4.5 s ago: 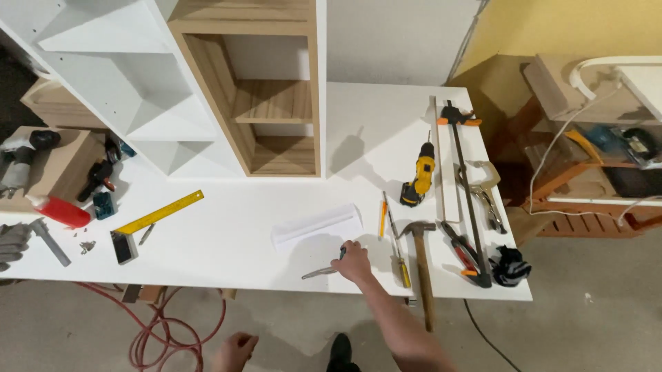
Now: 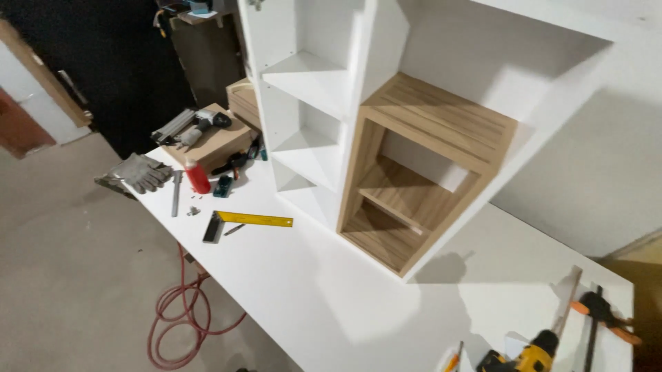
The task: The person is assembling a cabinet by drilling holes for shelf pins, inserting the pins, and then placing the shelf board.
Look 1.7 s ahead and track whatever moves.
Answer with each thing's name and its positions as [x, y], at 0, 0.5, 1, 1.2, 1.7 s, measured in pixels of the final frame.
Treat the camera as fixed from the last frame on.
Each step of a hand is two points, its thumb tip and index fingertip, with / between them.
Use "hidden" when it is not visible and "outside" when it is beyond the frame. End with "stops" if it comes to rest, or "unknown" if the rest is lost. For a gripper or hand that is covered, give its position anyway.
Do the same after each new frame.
yellow try square with black handle: [246, 219] [224, 213] [221, 206] [247, 287] [449, 325]
left hand: [259, 355]/[246, 366] [204, 234]/[195, 231] [210, 232]/[210, 230] [242, 296]/[252, 299] [225, 232]/[226, 229]

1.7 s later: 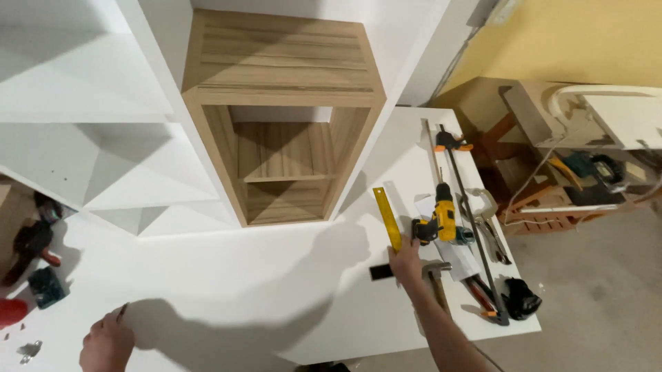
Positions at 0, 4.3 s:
yellow try square with black handle: [390, 227] [378, 221]
small dark drill bit: [122, 311] [295, 357]
left hand: [119, 321]/[116, 316] [294, 368]/[298, 352]
right hand: [389, 247]/[401, 239] outside

